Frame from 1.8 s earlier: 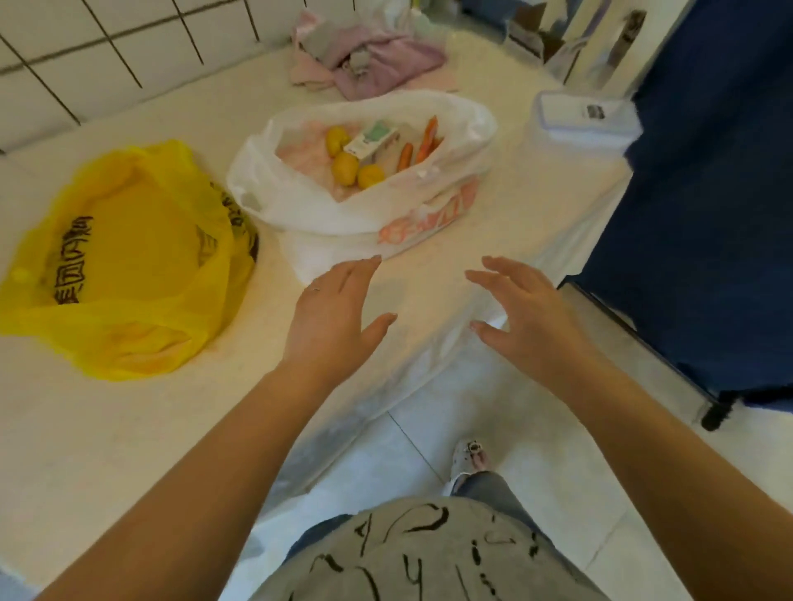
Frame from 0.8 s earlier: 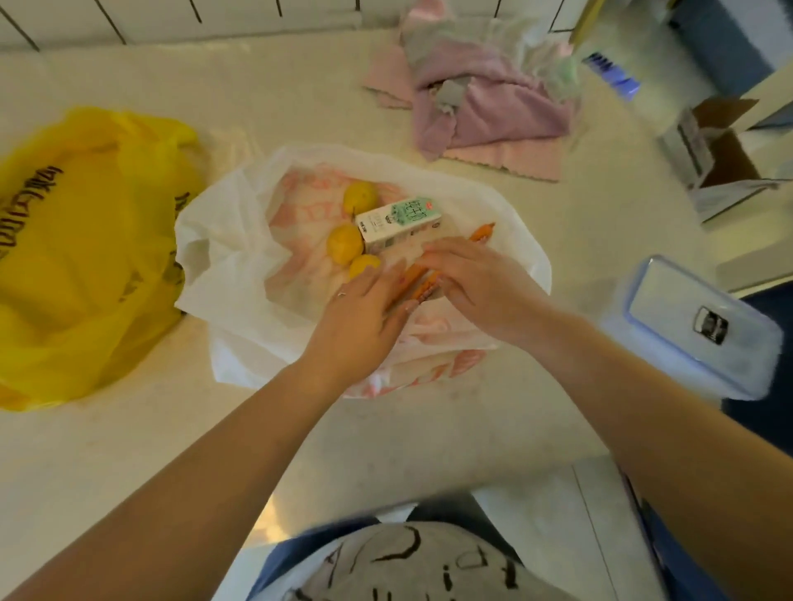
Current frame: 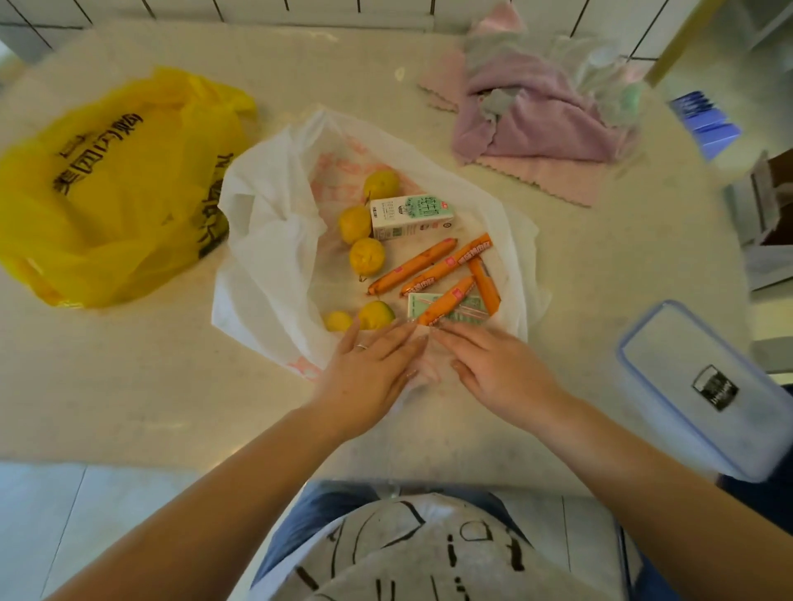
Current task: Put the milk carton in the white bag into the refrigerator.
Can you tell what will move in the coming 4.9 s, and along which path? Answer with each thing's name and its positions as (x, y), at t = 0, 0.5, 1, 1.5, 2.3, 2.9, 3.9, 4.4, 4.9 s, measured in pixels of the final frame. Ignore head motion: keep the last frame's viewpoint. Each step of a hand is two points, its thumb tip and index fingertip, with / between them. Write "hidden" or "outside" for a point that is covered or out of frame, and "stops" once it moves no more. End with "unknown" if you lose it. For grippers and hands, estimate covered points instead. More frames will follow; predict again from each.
white and green milk carton: (444, 309) (444, 309) (454, 312) (462, 295) (431, 271) (377, 217) (384, 189) (205, 252) outside
white and green milk carton: (411, 216) (411, 216) (411, 216) (411, 216) (411, 216) (411, 216) (428, 186) (295, 220) outside
left hand: (413, 368)/(416, 344) (445, 348)/(452, 318) (433, 337)/(426, 298) (461, 314)/(470, 266) (441, 293)/(429, 252) (391, 229)/(365, 189) (396, 211)/(378, 161) (215, 271)/(156, 193) outside
right hand: (452, 362)/(435, 335) (491, 321)/(466, 307) (484, 338)/(486, 290) (467, 317)/(460, 268) (452, 288)/(447, 247) (422, 242)/(414, 218) (433, 202)/(435, 165) (295, 226)/(259, 156) outside

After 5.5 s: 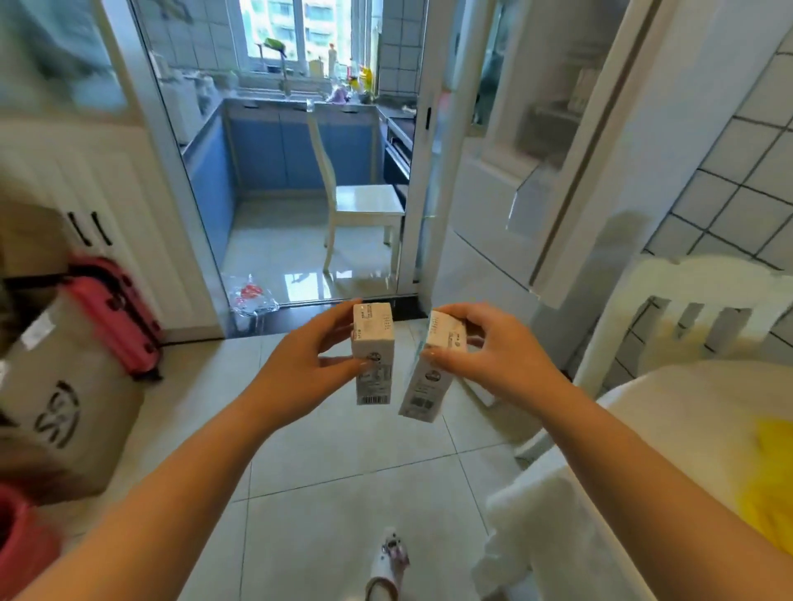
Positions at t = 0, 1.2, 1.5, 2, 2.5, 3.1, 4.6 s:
white and green milk carton: (373, 353) (429, 110) (477, 94) (554, 65) (587, 81) (588, 82) (615, 88)
white and green milk carton: (432, 366) (451, 106) (502, 100) (575, 77) (604, 92) (603, 92) (633, 98)
left hand: (370, 358)/(368, 296) (426, 115)/(436, 92) (478, 99)/(487, 73) (560, 68)/(566, 40) (596, 86)/(603, 60) (589, 98)/(600, 69) (614, 109)/(626, 76)
right hand: (423, 349)/(427, 308) (445, 98)/(457, 83) (498, 90)/(512, 76) (572, 67)/(586, 48) (605, 78)/(620, 61) (594, 95)/(614, 73) (605, 126)/(626, 103)

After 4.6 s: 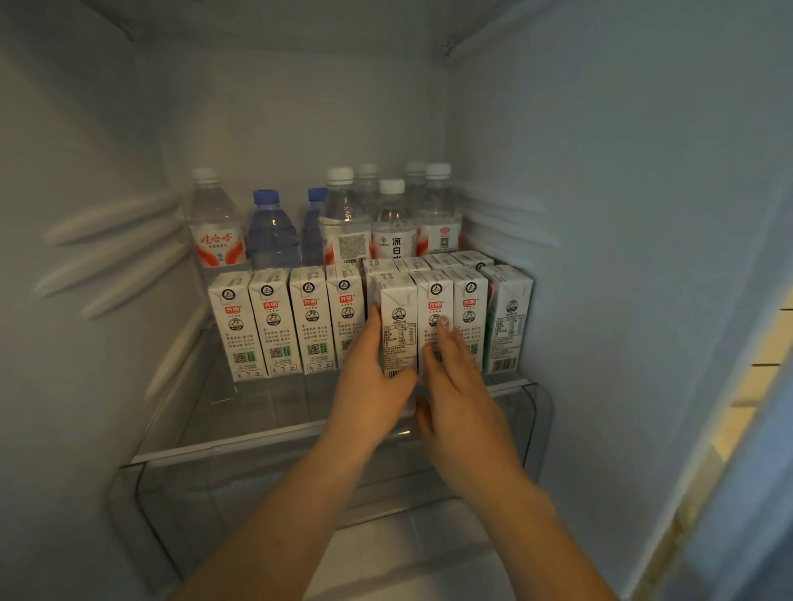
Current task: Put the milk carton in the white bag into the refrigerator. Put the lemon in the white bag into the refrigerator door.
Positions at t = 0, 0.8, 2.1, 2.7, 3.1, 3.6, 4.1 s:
white and green milk carton: (398, 326) (398, 349) stops
white and green milk carton: (434, 320) (436, 347) stops
left hand: (418, 362)/(404, 291) (403, 436)/(382, 348) unknown
right hand: (419, 399)/(424, 335) (438, 458)/(460, 369) unknown

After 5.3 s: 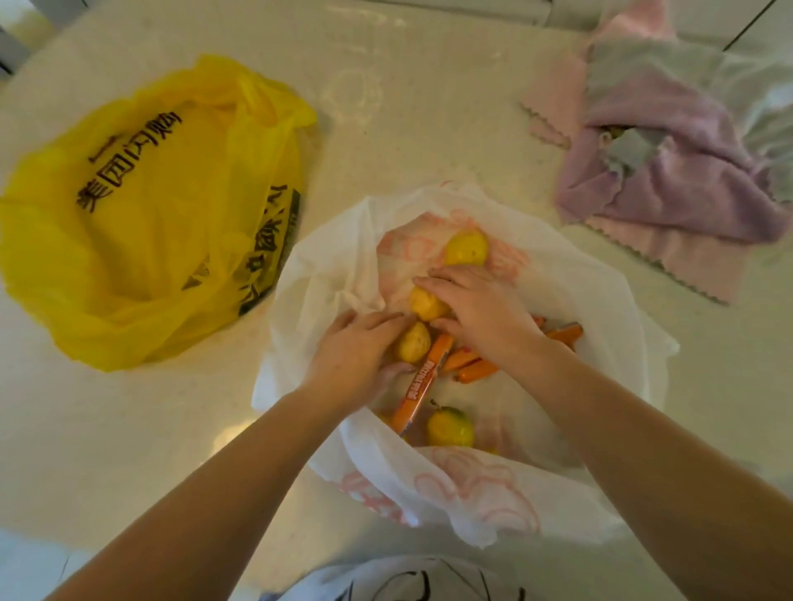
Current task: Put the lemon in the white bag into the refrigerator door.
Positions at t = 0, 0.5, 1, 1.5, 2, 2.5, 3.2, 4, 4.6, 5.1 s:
yellow lemon: (413, 342) (370, 303) outside outside hidden hidden hidden outside outside outside
yellow lemon: (429, 301) (451, 282) (146, 480) outside hidden hidden hidden outside outside outside
left hand: (415, 365)/(412, 315) (377, 340)/(359, 263) outside unknown
right hand: (432, 320)/(415, 272) (443, 310)/(446, 241) (161, 513)/(90, 457) unknown

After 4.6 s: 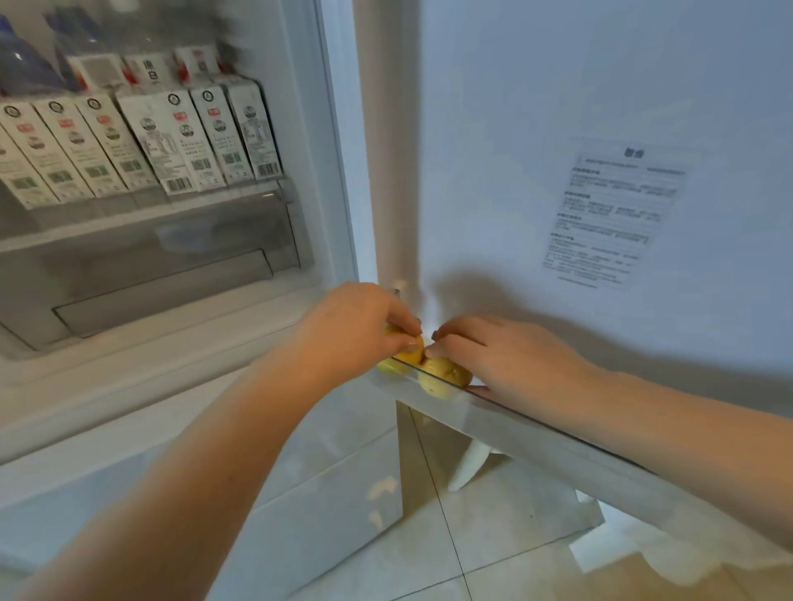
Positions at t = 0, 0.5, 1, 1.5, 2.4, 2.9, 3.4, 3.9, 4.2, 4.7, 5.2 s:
yellow lemon: (401, 353) (386, 364) (386, 364) (386, 364) hidden hidden hidden hidden hidden hidden hidden
left hand: (420, 337)/(424, 325) (407, 320)/(418, 317) (492, 384)/(493, 336) outside outside outside outside outside outside outside outside
right hand: (456, 391)/(426, 353) (441, 393)/(410, 332) (556, 423)/(545, 325) outside outside outside outside outside outside outside outside

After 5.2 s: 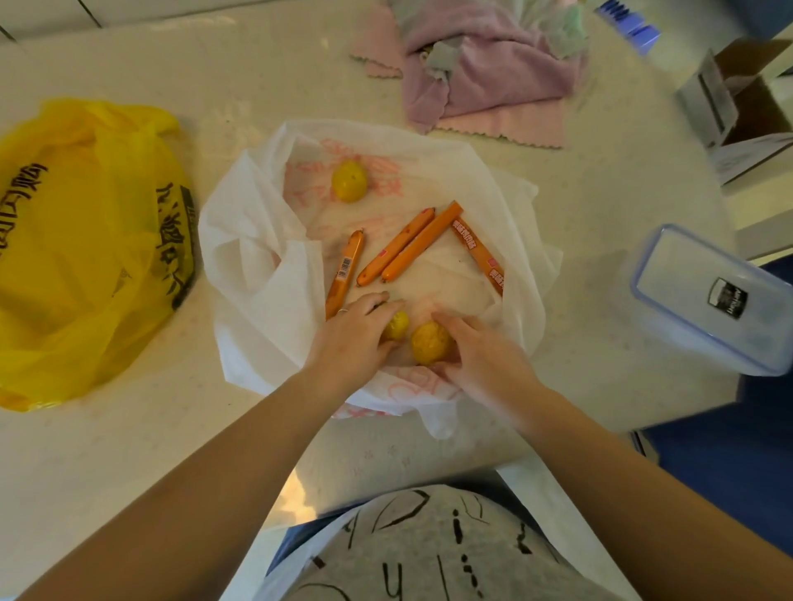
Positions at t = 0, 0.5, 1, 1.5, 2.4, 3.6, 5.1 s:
yellow-green lemon with stem: (394, 323) (357, 299) (322, 375) outside hidden hidden hidden
yellow lemon with stem: (431, 343) (404, 355) (386, 380) outside hidden hidden hidden
left hand: (391, 334)/(402, 295) (370, 316)/(353, 266) (341, 383)/(307, 335) outside unknown
right hand: (425, 356)/(432, 305) (413, 330)/(399, 307) (381, 388)/(367, 369) outside/(86, 562) unknown

